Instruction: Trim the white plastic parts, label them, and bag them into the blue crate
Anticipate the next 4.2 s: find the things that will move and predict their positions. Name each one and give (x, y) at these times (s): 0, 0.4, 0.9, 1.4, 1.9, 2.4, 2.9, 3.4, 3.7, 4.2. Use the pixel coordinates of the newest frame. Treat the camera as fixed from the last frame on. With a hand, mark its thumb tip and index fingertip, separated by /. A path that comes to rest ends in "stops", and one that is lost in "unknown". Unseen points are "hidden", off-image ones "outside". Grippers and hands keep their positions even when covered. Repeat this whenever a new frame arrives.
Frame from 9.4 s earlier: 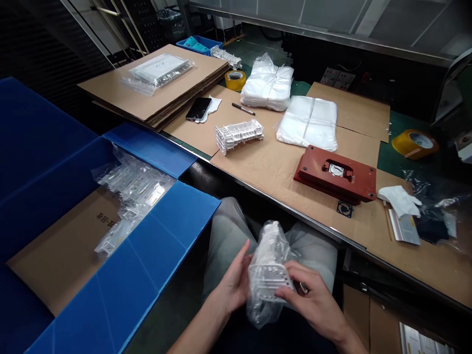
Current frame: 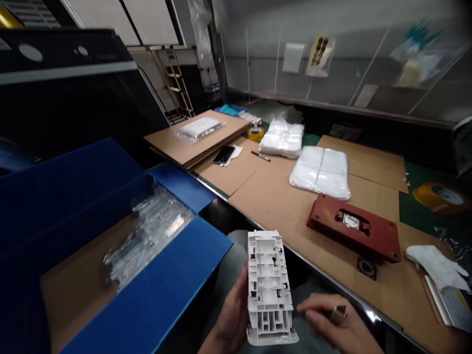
white ribbed plastic part: (268, 285) outside outside outside outside (285, 348) (261, 319) (255, 324) stops
trimming knife with beige handle: hidden (333, 333) (346, 342) (338, 332) (336, 330) (325, 334) (333, 324) outside outside outside
left hand: (248, 267)/(263, 258) (266, 334)/(273, 308) (277, 331)/(288, 313) (273, 322)/(291, 326) (269, 322)/(290, 320) (265, 314)/(302, 328) (237, 294)/(276, 294) (230, 304)/(256, 290) (225, 301)/(252, 292) (228, 306)/(256, 291)

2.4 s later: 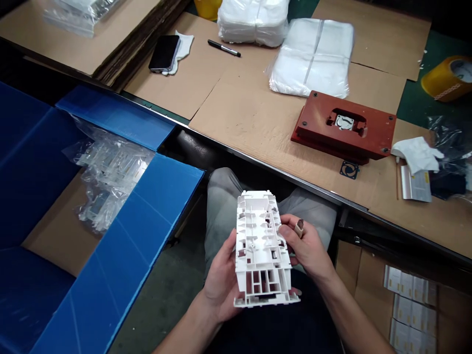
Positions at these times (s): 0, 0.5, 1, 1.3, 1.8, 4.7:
white ribbed plastic part: (262, 248) (234, 236) (224, 244) (224, 244) (225, 245) hidden
trimming knife with beige handle: (299, 230) (308, 223) (316, 250) stops
left hand: (240, 229)/(278, 231) (203, 222)/(249, 212) (188, 235)/(224, 214) (181, 234)/(225, 215) (184, 238)/(225, 215) unknown
right hand: (279, 226)/(273, 225) (311, 232)/(300, 216) (287, 289)/(276, 242) (290, 286)/(278, 242) (290, 285)/(279, 244) (318, 263)/(290, 246)

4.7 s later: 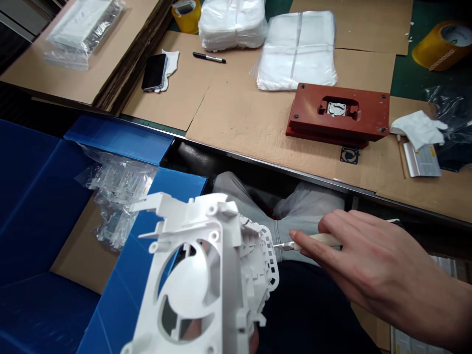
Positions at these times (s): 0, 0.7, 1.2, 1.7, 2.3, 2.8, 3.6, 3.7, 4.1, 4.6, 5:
white ribbed plastic part: hidden (205, 250) (238, 230) (263, 229) (269, 233) (257, 222) (205, 214) (202, 215) stops
trimming knife with beige handle: (324, 240) (328, 236) (313, 211) (296, 225) (294, 229) (299, 217) (296, 233) (293, 234) stops
right hand: (326, 251)/(296, 238) (328, 245)/(300, 234) (314, 210)/(306, 216) (296, 268)/(267, 259) (299, 313)/(272, 278) (300, 267)/(274, 240) (283, 235)/(277, 209) (278, 240)/(276, 210) (283, 241)/(281, 212) (283, 237)/(281, 211) (283, 235)/(278, 216)

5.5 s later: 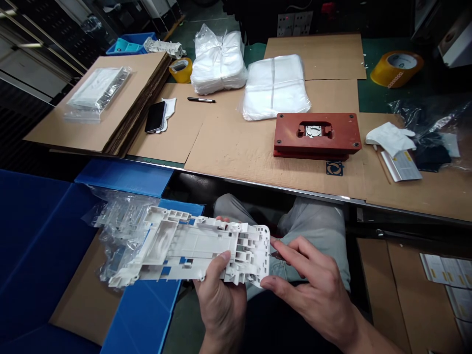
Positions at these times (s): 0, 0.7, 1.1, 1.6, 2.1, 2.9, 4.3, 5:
white ribbed plastic part: (198, 248) (183, 247) (200, 240) (266, 287) (267, 302) (269, 295) hidden hidden
trimming knife with beige handle: (286, 261) (285, 262) (305, 252) (333, 201) (311, 206) (311, 229) (461, 344) (443, 260)
left hand: (227, 248)/(197, 227) (219, 241)/(185, 222) (212, 245)/(200, 218) (233, 258)/(287, 270) (224, 278)/(298, 292) (234, 277)/(295, 289) unknown
right hand: (266, 280)/(269, 241) (279, 266)/(270, 256) (283, 262)/(288, 251) (309, 230)/(285, 215) (296, 260)/(277, 234) (290, 261)/(289, 244) (413, 290)/(412, 290) (425, 254)/(425, 246)

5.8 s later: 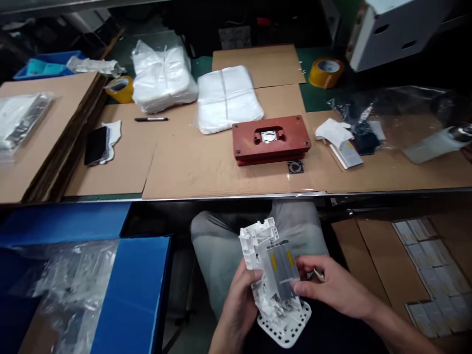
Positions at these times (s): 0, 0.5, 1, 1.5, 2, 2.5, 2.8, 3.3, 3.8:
white ribbed plastic part: (270, 280) (266, 290) (264, 291) (266, 307) (273, 306) (274, 300) (275, 305) (272, 300) (269, 299)
trimming knife with beige handle: (317, 274) (299, 265) (293, 284) (296, 318) (305, 307) (301, 306) (309, 317) (302, 301) (297, 305)
silver plate with yellow strips: (283, 269) (263, 273) (263, 282) (266, 301) (273, 301) (273, 294) (277, 306) (273, 296) (270, 293)
left hand: (262, 269)/(259, 243) (251, 283)/(258, 248) (277, 300)/(240, 256) (289, 318)/(262, 278) (293, 312)/(265, 275) (292, 311)/(269, 274) (296, 317)/(271, 281) (291, 312)/(268, 274) (290, 309)/(266, 279)
right hand: (293, 287)/(294, 285) (275, 280)/(274, 258) (270, 290)/(262, 264) (282, 314)/(265, 280) (287, 316)/(271, 282) (286, 310)/(270, 279) (291, 316)/(274, 288) (286, 310)/(272, 285) (284, 310)/(266, 278)

